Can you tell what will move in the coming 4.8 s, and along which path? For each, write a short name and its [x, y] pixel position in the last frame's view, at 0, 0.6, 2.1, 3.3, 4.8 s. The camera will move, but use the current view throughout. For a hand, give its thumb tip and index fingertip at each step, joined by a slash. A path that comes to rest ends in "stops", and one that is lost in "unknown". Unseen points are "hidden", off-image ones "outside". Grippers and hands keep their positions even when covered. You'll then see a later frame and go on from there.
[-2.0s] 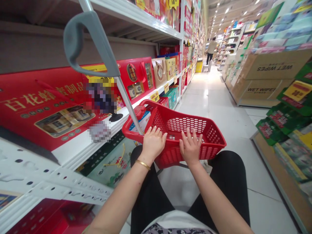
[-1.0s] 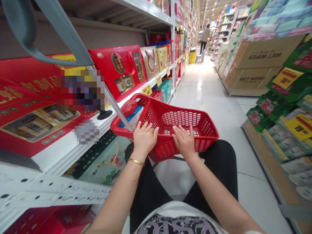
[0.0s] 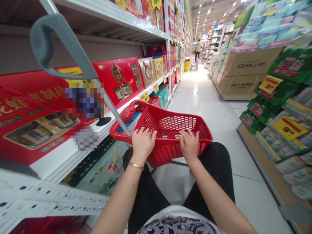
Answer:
red plastic shopping cart: [162, 131] [160, 131] [172, 131] [163, 132] [169, 131]
left hand: [155, 132]/[154, 135] [155, 132]/[154, 136] [157, 126]/[156, 131] [188, 149]/[188, 148] [176, 152]/[178, 157]
right hand: [181, 137]/[179, 132] [191, 136]/[188, 131] [207, 144]/[206, 142] [197, 159]/[192, 154] [196, 167]/[191, 157]

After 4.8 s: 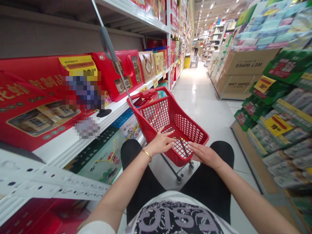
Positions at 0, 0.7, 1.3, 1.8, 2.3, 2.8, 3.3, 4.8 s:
left hand: [174, 144]/[176, 148] [162, 144]/[164, 137] [153, 142]/[152, 131] [156, 140]/[155, 130] [165, 146]/[159, 130] [171, 154]/[163, 137] [171, 159]/[163, 141] [166, 150]/[164, 139]
right hand: [192, 158]/[188, 149] [165, 158]/[161, 150] [160, 158]/[157, 149] [161, 149]/[158, 141] [162, 147]/[159, 138] [167, 146]/[165, 141] [169, 151]/[167, 148] [177, 146]/[175, 138]

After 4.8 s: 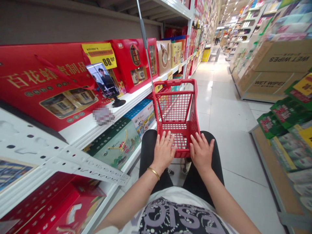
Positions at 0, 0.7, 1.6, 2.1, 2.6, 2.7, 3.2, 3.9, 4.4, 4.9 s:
right hand: [189, 145]/[188, 136] [184, 147]/[182, 140] [177, 147]/[175, 138] [183, 146]/[180, 137] [180, 146]/[177, 138] [174, 146]/[171, 139] [185, 145]/[185, 136] [184, 145]/[183, 136] [188, 145]/[184, 136] [189, 143]/[184, 138]

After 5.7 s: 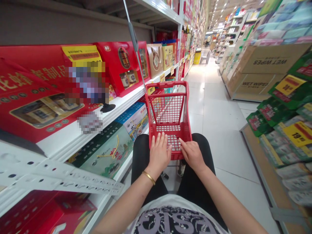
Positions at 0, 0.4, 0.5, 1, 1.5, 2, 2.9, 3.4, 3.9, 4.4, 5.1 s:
red plastic shopping cart: [168, 121] [170, 121] [169, 121] [176, 123] [180, 123] [188, 125] [183, 127] stops
left hand: [171, 145]/[168, 135] [179, 147]/[179, 143] [177, 148]/[179, 144] [155, 147]/[161, 146] [142, 139]/[151, 129] [141, 132]/[145, 126] [141, 147]/[135, 135] [143, 140]/[142, 129] [145, 141]/[143, 131] [145, 142]/[144, 131] [148, 142]/[148, 132]
right hand: [183, 148]/[179, 139] [187, 146]/[181, 138] [185, 147]/[180, 140] [160, 157]/[159, 152] [150, 156]/[149, 152] [142, 150]/[140, 144] [141, 147]/[139, 136] [150, 141]/[149, 133] [158, 140]/[157, 130] [169, 137]/[167, 128] [169, 138]/[167, 129]

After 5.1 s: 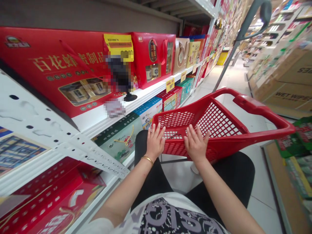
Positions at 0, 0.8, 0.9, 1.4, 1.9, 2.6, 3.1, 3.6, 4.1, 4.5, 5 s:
left hand: [164, 138]/[165, 127] [167, 139]/[169, 129] [167, 140]/[169, 130] [175, 138]/[174, 126] stops
right hand: [186, 138]/[186, 129] [171, 138]/[169, 132] [175, 138]/[173, 132] [179, 136]/[181, 126] [194, 135]/[193, 127] [203, 136]/[202, 130] [180, 137]/[178, 132] [184, 137]/[181, 131] [197, 137]/[196, 130] [192, 138]/[191, 131] [187, 138]/[185, 132]

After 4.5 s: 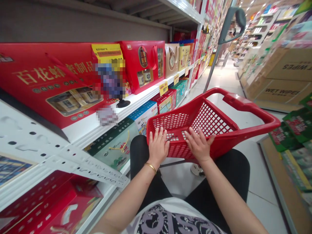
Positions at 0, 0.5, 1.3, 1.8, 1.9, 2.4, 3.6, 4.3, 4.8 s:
left hand: [168, 141]/[167, 131] [168, 141]/[167, 131] [169, 142]/[168, 132] [168, 141]/[167, 131] [169, 142]/[167, 131] [169, 142]/[168, 131] [171, 143]/[167, 131] [172, 143]/[169, 132] [174, 146]/[168, 131]
right hand: [187, 140]/[185, 133] [181, 140]/[179, 135] [199, 137]/[197, 133] [186, 139]/[183, 133] [190, 139]/[190, 132] [181, 140]/[177, 136] [182, 141]/[183, 133] [187, 139]/[187, 132] [182, 140]/[180, 135]

